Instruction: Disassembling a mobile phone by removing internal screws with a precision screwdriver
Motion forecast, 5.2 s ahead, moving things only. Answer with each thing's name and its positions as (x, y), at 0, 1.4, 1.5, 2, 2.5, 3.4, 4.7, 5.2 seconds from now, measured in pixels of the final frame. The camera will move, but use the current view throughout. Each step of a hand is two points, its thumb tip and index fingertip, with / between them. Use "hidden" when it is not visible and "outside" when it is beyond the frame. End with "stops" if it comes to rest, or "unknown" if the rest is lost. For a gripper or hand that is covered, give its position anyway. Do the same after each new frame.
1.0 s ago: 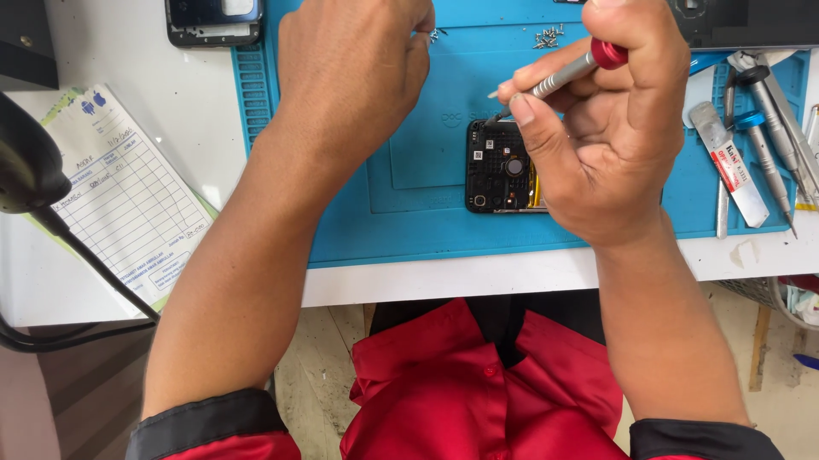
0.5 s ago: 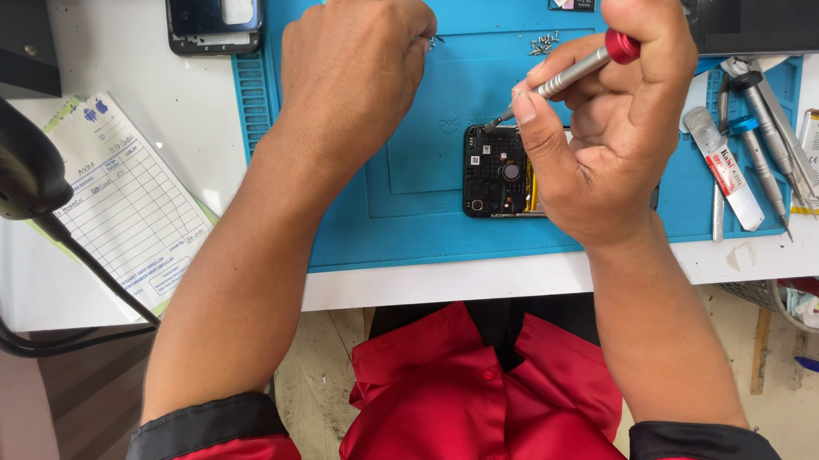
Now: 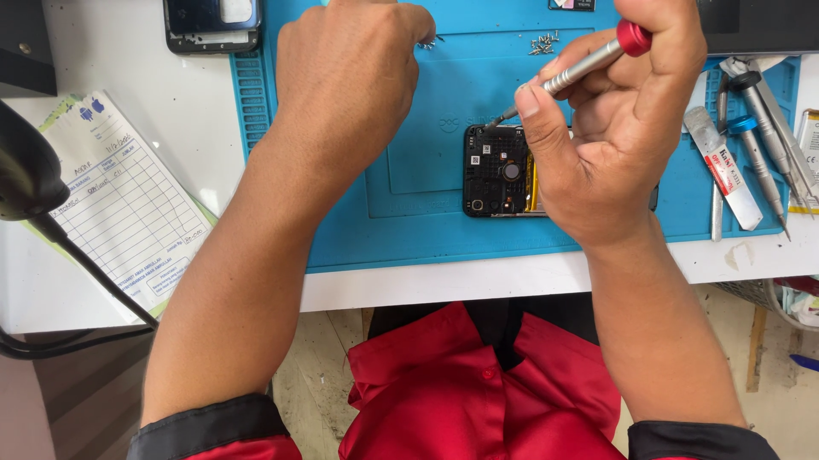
silver precision screwdriver with red cap: (573, 74) (571, 67) (570, 71) (576, 64) (577, 60) (578, 73) (656, 106) (607, 169)
left hand: (382, 57)/(404, 57) (445, 101)/(456, 99) (448, 109)/(456, 111) (449, 113)/(454, 116) (461, 129)/(462, 118) (461, 140)/(467, 120) (477, 94)/(463, 62) (467, 237)/(490, 120)
right hand: (523, 85)/outside (535, 85)/outside (531, 92)/outside (539, 79)/outside (542, 83)/outside (545, 89)/outside (661, 100)/(717, 8) (626, 164)/(623, 61)

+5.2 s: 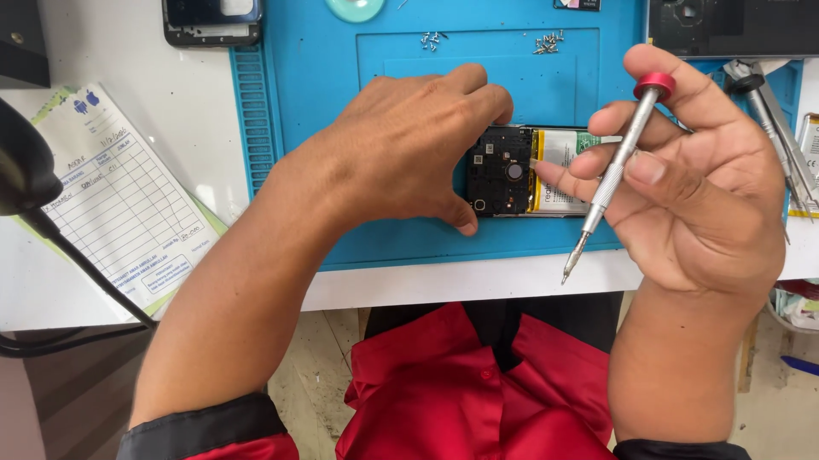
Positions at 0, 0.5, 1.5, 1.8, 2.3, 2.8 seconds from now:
silver precision screwdriver with red cap: (614, 172) (620, 178) (614, 180) (614, 181) (644, 192) (730, 201)
black plastic motherboard cover: (500, 171) (502, 172) (513, 185) (384, 159) (319, 128) (337, 86)
left hand: (470, 239)/(496, 122) (467, 234)/(491, 128) (512, 145)/(511, 141) (404, 96)/(414, 113) (323, 94)/(335, 111) (380, 117)/(361, 62)
right hand: (634, 168)/(632, 65) (639, 169)/(640, 76) (636, 169)/(632, 90) (636, 169)/(632, 91) (663, 165)/(653, 86) (729, 208)/(766, 144)

